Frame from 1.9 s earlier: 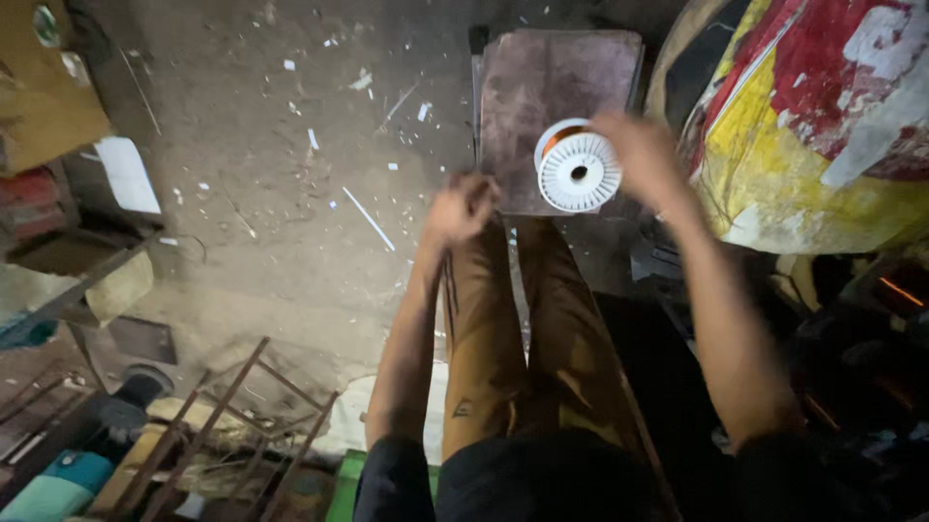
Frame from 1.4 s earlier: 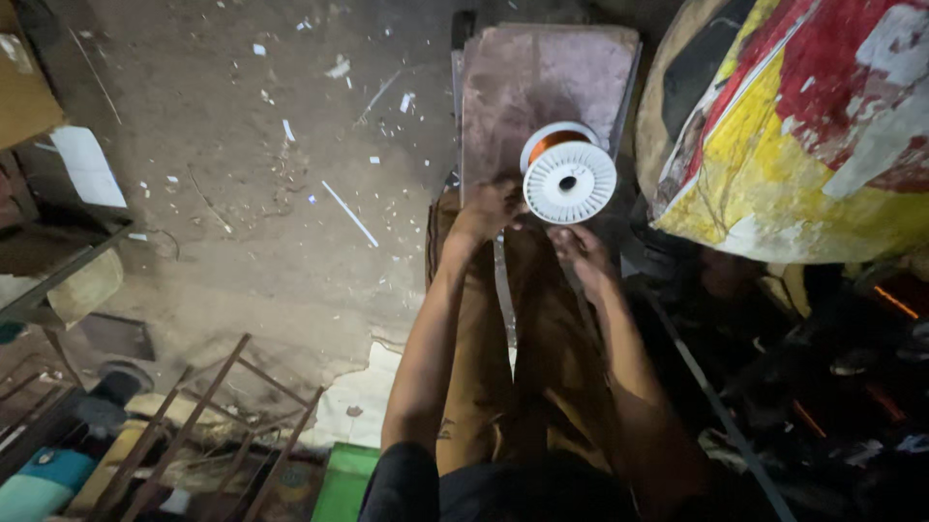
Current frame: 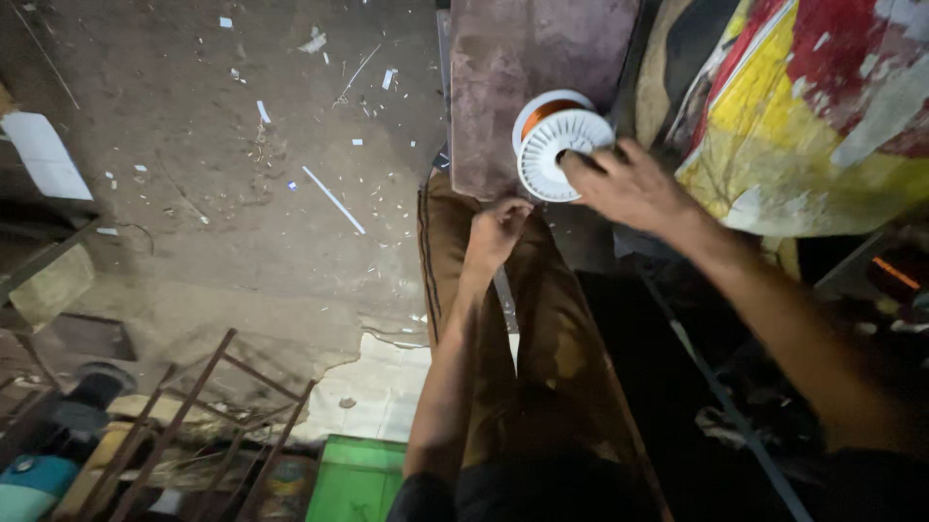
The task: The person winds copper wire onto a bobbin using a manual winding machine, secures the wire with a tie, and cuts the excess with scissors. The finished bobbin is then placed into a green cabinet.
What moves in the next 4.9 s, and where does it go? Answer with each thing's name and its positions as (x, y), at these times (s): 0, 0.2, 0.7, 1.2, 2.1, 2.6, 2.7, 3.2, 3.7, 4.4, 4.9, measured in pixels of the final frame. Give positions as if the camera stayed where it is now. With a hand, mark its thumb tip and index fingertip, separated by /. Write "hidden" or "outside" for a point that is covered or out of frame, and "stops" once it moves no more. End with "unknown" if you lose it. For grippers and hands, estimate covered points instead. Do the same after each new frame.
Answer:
white spool of copper wire: (562, 146) (541, 150) (536, 155) (537, 158) (538, 169) (590, 467) outside outside outside outside outside
left hand: (523, 210)/(527, 200) (512, 219)/(517, 199) (504, 205)/(504, 197) (510, 216)/(507, 207) (558, 216)/(559, 215) (560, 341)/(576, 330) (558, 384)/(573, 370) (586, 502)/(543, 489) outside outside outside
right hand: (576, 189)/(570, 161) (522, 204)/(540, 162) (518, 208)/(538, 166) (518, 213)/(543, 173) (520, 209)/(551, 186) outside/(641, 474) outside outside outside outside outside

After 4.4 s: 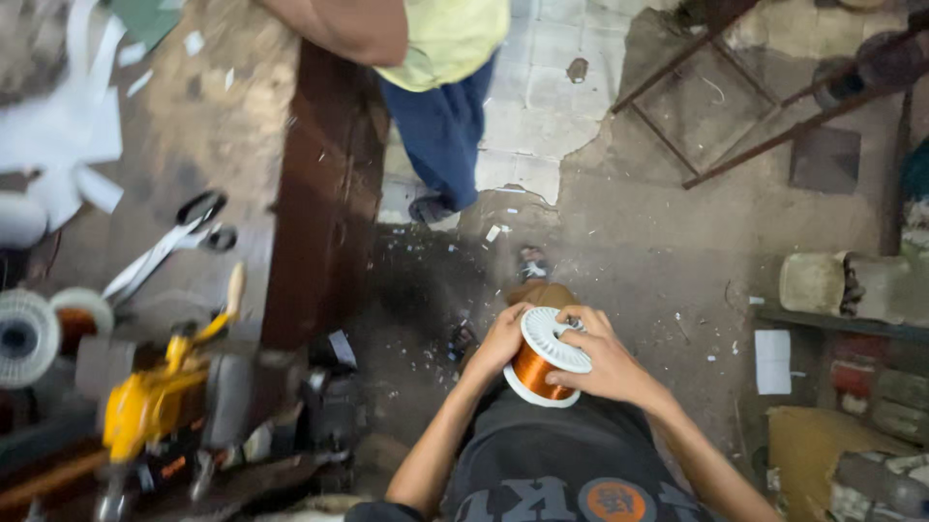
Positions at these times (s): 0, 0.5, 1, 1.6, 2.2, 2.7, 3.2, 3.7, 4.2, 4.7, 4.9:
white spool of copper wire: (547, 358) (712, 150) (684, 19) outside (514, 97) (467, 118) (528, 103) outside outside outside outside
off-white spool of thick copper wire: (41, 336) (41, 336) (41, 336) (41, 336) (41, 336) (48, 352) (161, 242) outside outside outside outside
left hand: (531, 311)/(543, 315) (641, 149)/(644, 175) (666, 21)/(639, 44) outside (321, 200)/(310, 217) (59, 327)/(4, 354) (154, 233)/(115, 288) outside outside outside outside
right hand: (552, 380)/(558, 344) (703, 179)/(725, 149) (703, 28)/outside outside (543, 83)/(504, 86) (479, 125)/(452, 101) (538, 111)/(520, 88) outside outside outside outside

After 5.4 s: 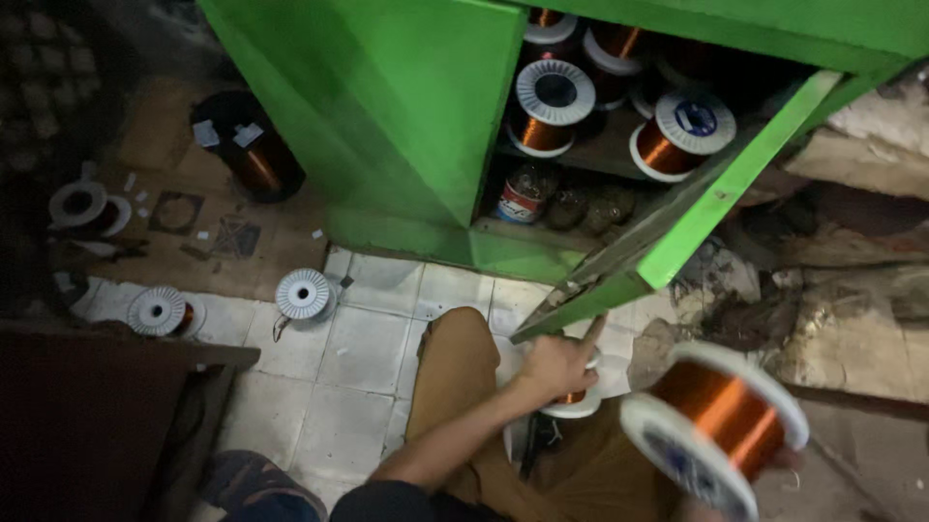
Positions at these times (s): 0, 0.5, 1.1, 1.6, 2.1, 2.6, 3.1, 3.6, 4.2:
white spool of copper wire: (714, 428) (459, 364) (626, 164) (615, 122) (612, 120) (614, 114) (615, 109) (615, 109) (602, 117)
off-white spool of thick copper wire: (570, 389) (501, 425) (538, 209) (515, 203) (509, 222) (640, 102) (714, 99) stops
green metal cabinet door: (675, 218) (795, 263) stops
left hand: (596, 372)/(599, 312) (542, 368)/(544, 338) (543, 161)/(558, 109) (523, 161)/(547, 109) (523, 179)/(518, 122) (667, 98)/(671, 65) (733, 87)/(759, 55) (564, 135)/(572, 76) (544, 116)/(555, 84)
right hand: (707, 377)/(694, 343) (491, 395)/(498, 357) (634, 157)/(645, 167) (583, 126)/(631, 100) (590, 148)/(619, 100) (612, 147)/(639, 115) (635, 176)/(650, 146) (589, 123)/(626, 95) (580, 134)/(612, 98)

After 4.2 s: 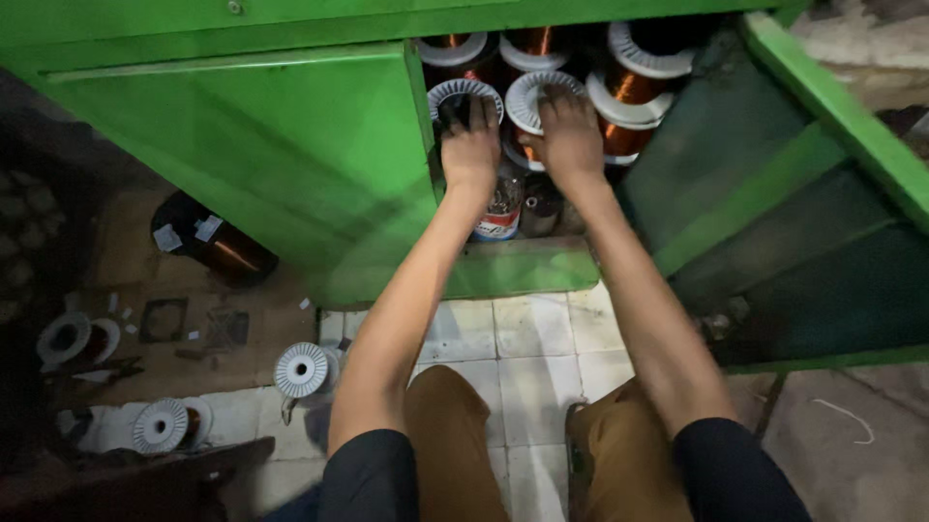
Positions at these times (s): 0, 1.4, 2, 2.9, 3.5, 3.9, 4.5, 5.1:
white spool of copper wire: (543, 116) (574, 109) hidden hidden hidden hidden hidden hidden
green metal cabinet door: (769, 218) hidden outside hidden hidden hidden hidden hidden
left hand: (483, 132)/(485, 97) (471, 218)/(464, 194) (618, 310)/(624, 289) unknown
right hand: (524, 140)/(545, 96) (572, 341)/(585, 261) (466, 163)/(438, 114) outside unknown

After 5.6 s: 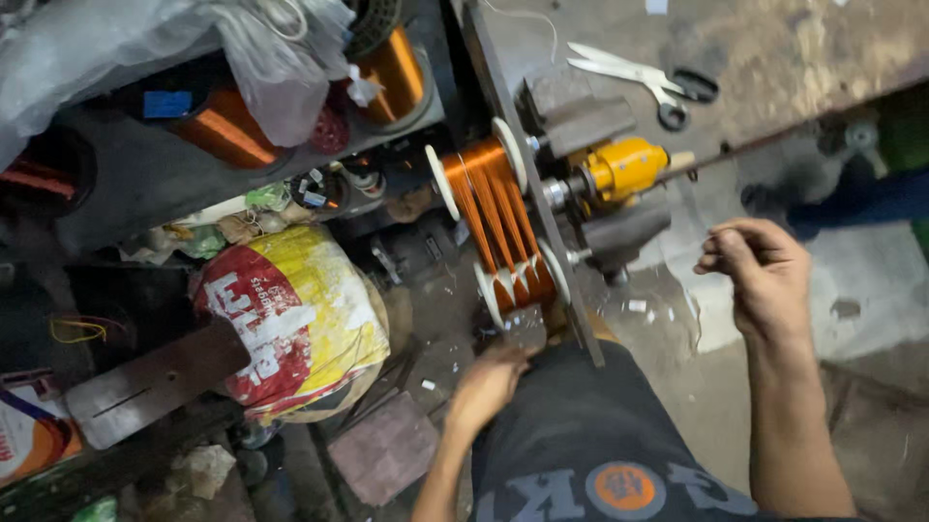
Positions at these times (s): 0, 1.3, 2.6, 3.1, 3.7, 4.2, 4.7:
steel wrench: hidden hidden hidden (721, 246) (632, 351) (602, 278) (582, 257)
left hand: (517, 363)/(525, 347) (450, 254)/(469, 264) (472, 249)/(482, 264) (474, 257)/(477, 269) (460, 264)/(476, 278) (474, 266)/(477, 260) (479, 271)/(474, 259)
right hand: (722, 233)/(718, 232) (613, 94)/(605, 85) unknown

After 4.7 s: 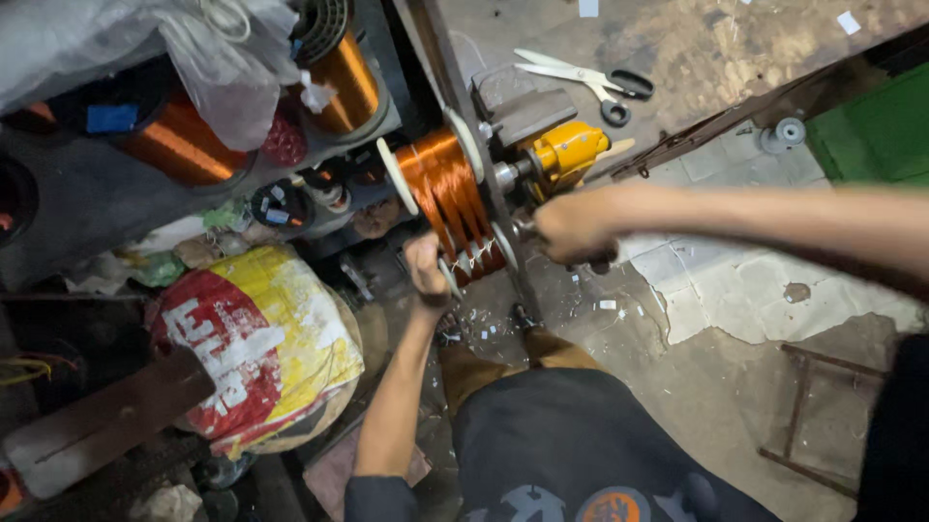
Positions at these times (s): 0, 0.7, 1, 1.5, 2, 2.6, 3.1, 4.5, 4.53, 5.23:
winding arm with copper-wound bobbins: (453, 206) (448, 210) (445, 211) (447, 212) (448, 211) (448, 211) (452, 209) (458, 186) (458, 186) (450, 174)
steel wrench: (540, 229) (557, 268) (564, 282) (549, 227) (539, 254) (570, 241) (560, 201) hidden hidden hidden
left hand: (442, 252)/(438, 243) (404, 224)/(440, 247) (426, 247)/(430, 243) (434, 256)/(430, 250) (421, 248)/(435, 253) (396, 226)/(430, 243) (359, 184)/(371, 143) (443, 199)/(456, 164) (444, 200)/(456, 166) (421, 172)/(450, 154)
right hand: (555, 251)/(577, 254) (481, 249)/(470, 260) (566, 301)/(565, 276) (562, 237)/(570, 244) (544, 282)/(551, 272) (549, 242)/(542, 239) (528, 212)/(521, 192) (578, 170)/(584, 161) (562, 207)/(564, 202) (432, 222)/(480, 192)

